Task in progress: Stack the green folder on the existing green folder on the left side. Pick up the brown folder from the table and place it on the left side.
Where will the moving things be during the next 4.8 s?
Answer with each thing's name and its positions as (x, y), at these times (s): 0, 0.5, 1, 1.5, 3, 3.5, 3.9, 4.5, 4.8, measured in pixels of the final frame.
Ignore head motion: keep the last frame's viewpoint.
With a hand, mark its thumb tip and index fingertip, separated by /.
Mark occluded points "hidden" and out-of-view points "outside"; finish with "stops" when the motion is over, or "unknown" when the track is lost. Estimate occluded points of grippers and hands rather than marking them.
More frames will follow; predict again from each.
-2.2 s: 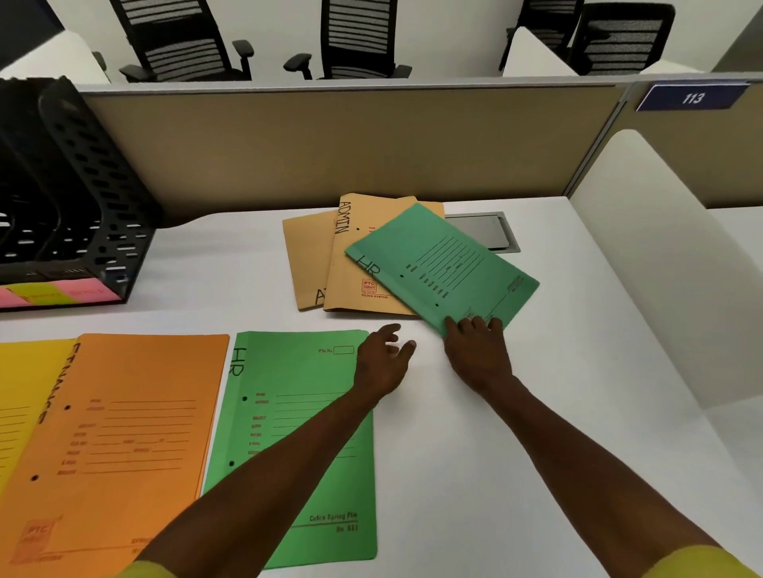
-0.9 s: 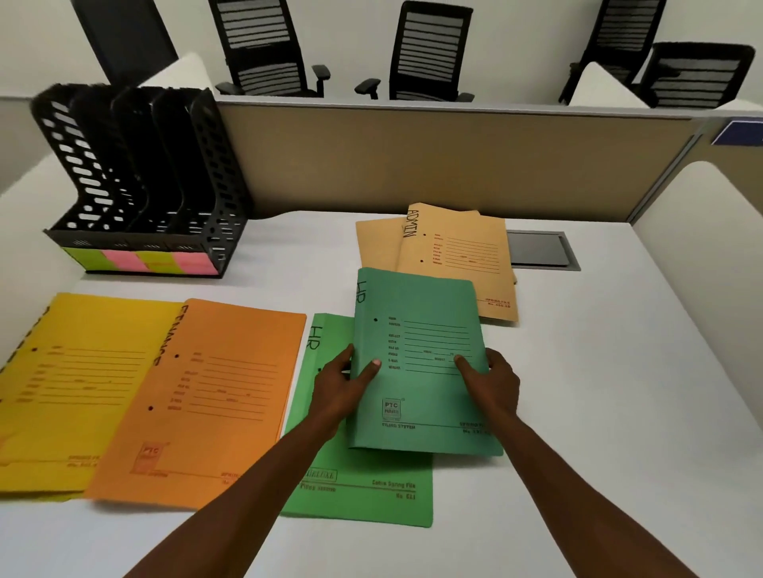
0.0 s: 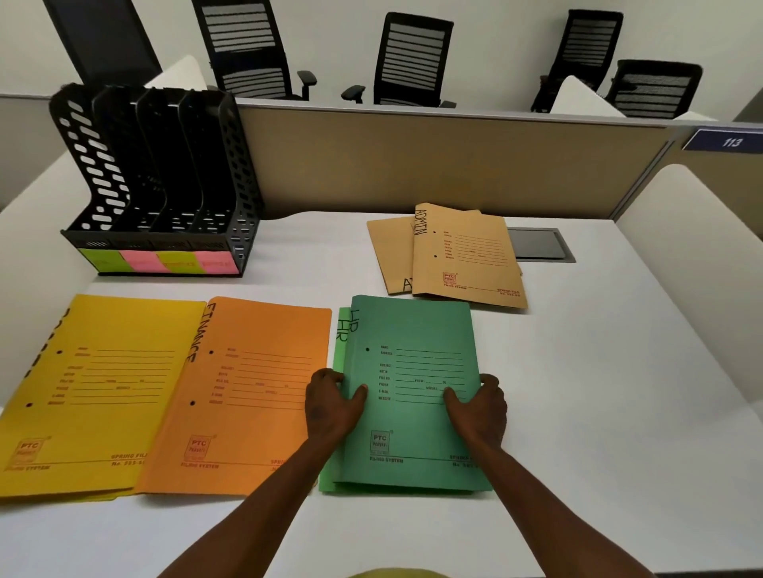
dark green HR folder: (414, 386) (400, 387) (400, 385) (399, 387) (389, 387) stops
brown ADMIN folder: (467, 254) (467, 254) (467, 254) (467, 254) (480, 260) (531, 313) (542, 340) (539, 377) (534, 379)
left hand: (366, 387)/(341, 375) (369, 396)/(330, 365) (370, 401)/(331, 368) (379, 389)/(346, 350) (461, 289)/(439, 291) (509, 350)/(490, 341) (531, 389)/(507, 375) (514, 423)/(486, 416) (512, 406)/(484, 380)
right hand: (446, 390)/(477, 381) (434, 392)/(463, 382) (438, 384)/(462, 375) (442, 374)/(469, 355) (522, 287)/(540, 295) (574, 319)/(589, 329) (585, 339)/(606, 345) (590, 376)/(613, 381) (581, 382)/(608, 377)

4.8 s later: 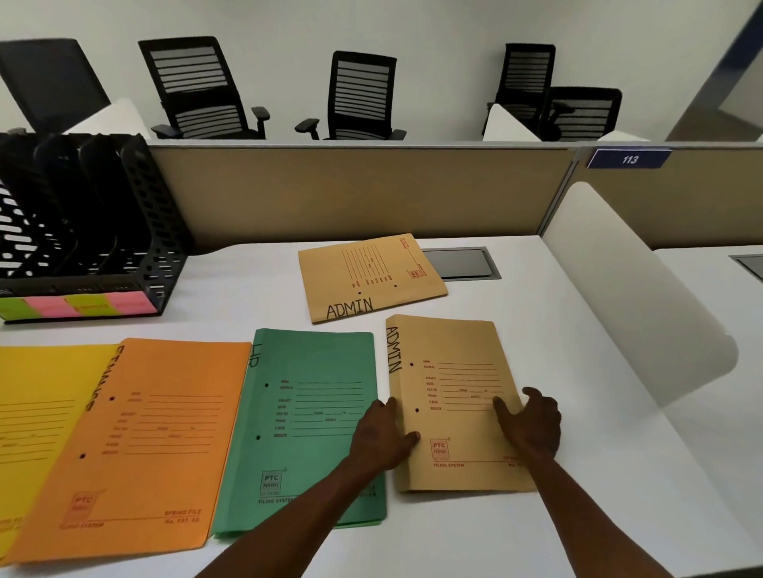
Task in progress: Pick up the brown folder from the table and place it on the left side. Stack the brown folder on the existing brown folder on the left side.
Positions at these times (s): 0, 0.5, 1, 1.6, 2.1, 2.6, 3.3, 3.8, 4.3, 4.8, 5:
brown ADMIN folder: (455, 399) (453, 399) (397, 403) stops
brown ADMIN folder: (368, 277) (368, 277) (368, 277) (368, 277) (367, 281) (387, 285) (402, 326) (457, 353) (483, 398) (474, 401) (469, 401)
left hand: (420, 432)/(396, 405) (413, 424)/(393, 399) (388, 362)/(368, 338) (353, 314)/(321, 293) (335, 308)/(303, 293) (348, 299)/(296, 296) (399, 335)/(368, 313) (428, 367)/(409, 338) (458, 404)/(402, 370) (449, 408)/(406, 368) (441, 421)/(405, 374)
right hand: (493, 400)/(522, 393) (460, 394)/(486, 378) (416, 344)/(438, 323) (401, 306)/(425, 274) (425, 276)/(444, 283) (447, 296)/(448, 297) (472, 319)/(491, 321) (492, 325)/(503, 335) (512, 381)/(538, 379) (494, 394)/(527, 390) (485, 397)/(521, 391)

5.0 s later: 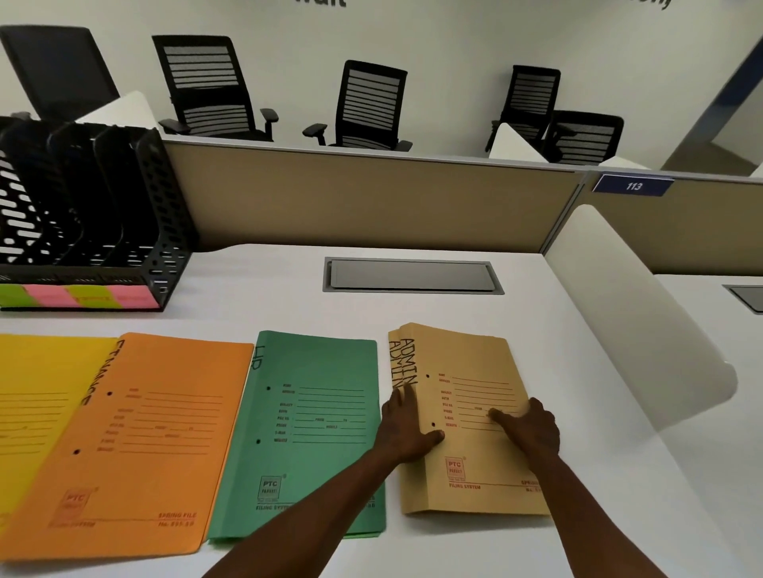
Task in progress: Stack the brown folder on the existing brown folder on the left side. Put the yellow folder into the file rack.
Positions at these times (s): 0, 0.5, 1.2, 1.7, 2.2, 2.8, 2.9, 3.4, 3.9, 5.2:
left hand: (444, 434)/(409, 384) (446, 453)/(405, 392) (439, 478)/(401, 416) (409, 462)/(373, 408) (304, 440)/(260, 405) (288, 450)/(241, 418) (289, 450)/(240, 418) (282, 455)/(235, 416) (216, 509)/(159, 475) outside
right hand: (487, 411)/(522, 408) (492, 420)/(525, 413) (478, 438)/(517, 428) (448, 449)/(486, 422) (338, 462)/(366, 417) (326, 474)/(359, 421) (324, 471)/(359, 418) (299, 474)/(328, 410) (224, 516)/(251, 439) outside/(16, 438)

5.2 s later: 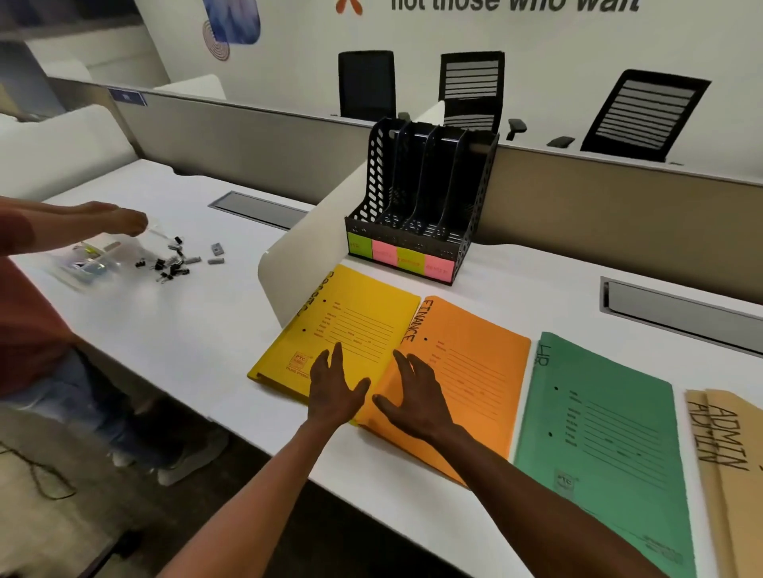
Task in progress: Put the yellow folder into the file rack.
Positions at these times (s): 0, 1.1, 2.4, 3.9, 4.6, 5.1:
yellow SPORTS folder: (337, 336) (341, 333) (411, 187) (409, 131) (391, 153) (384, 165)
left hand: (366, 377)/(332, 343) (312, 306)/(300, 316) (368, 228)/(357, 191) (389, 193)/(389, 167) (385, 212)/(384, 203) (368, 215)/(381, 196)
right hand: (373, 395)/(397, 350) (336, 322)/(365, 309) (397, 182)/(397, 189) (405, 82)/(406, 95) (398, 112)/(402, 127) (383, 163)/(388, 171)

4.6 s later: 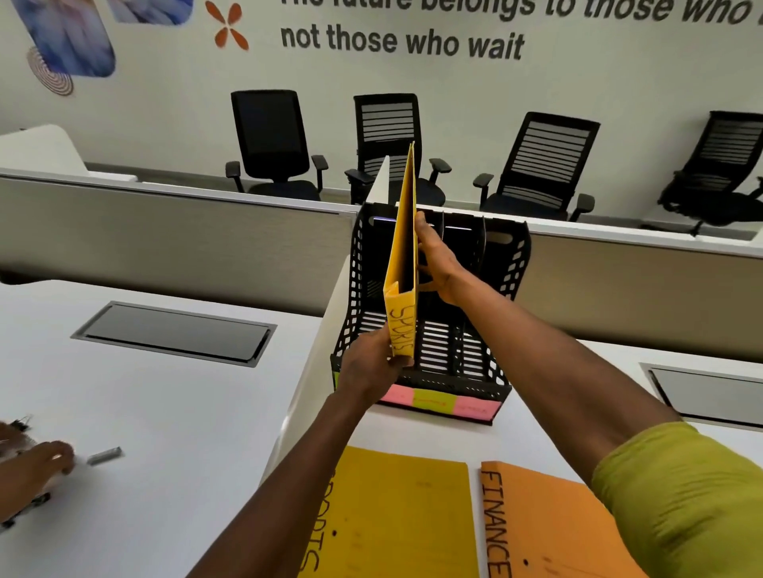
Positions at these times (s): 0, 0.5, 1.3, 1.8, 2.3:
yellow SPORTS folder: (403, 268) (392, 284) (402, 287) stops
left hand: (411, 359)/(406, 345) (377, 358)/(392, 328) (384, 353)/(372, 318) (384, 435)/(361, 393) (364, 540)/(319, 498)
right hand: (417, 217)/(409, 227) (403, 292)/(397, 290) (396, 310)/(411, 291) (411, 352)/(433, 323) (393, 485)/(427, 452)

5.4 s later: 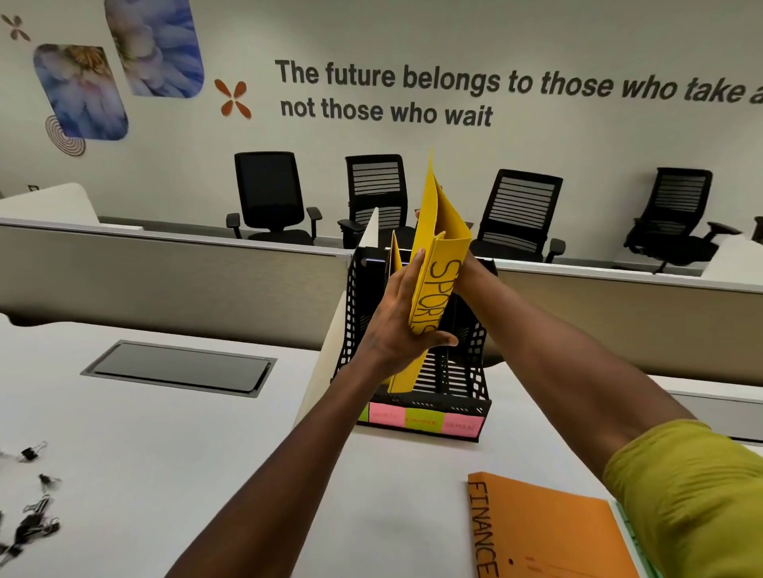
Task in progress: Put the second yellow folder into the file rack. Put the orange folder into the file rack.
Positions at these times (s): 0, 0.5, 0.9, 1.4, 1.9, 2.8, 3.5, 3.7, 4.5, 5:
yellow SPORTS folder: (395, 262) (395, 262) (395, 262) (395, 262) (370, 296) (387, 320) stops
yellow SPORTS folder: (436, 256) (423, 285) (414, 286) (398, 297) (393, 296) (409, 306) (403, 317) stops
orange FINANCE folder: (548, 530) (548, 530) (548, 530) (548, 530) (548, 530) (548, 530) (548, 530) (548, 530) (548, 530) outside
left hand: (458, 338)/(415, 256) (422, 371)/(405, 288) (405, 355)/(397, 302) (392, 342)/(384, 311) (385, 348)/(375, 314) (387, 318)/(408, 268) (402, 365)/(391, 302) (416, 407)/(387, 346) outside outside/(488, 555)

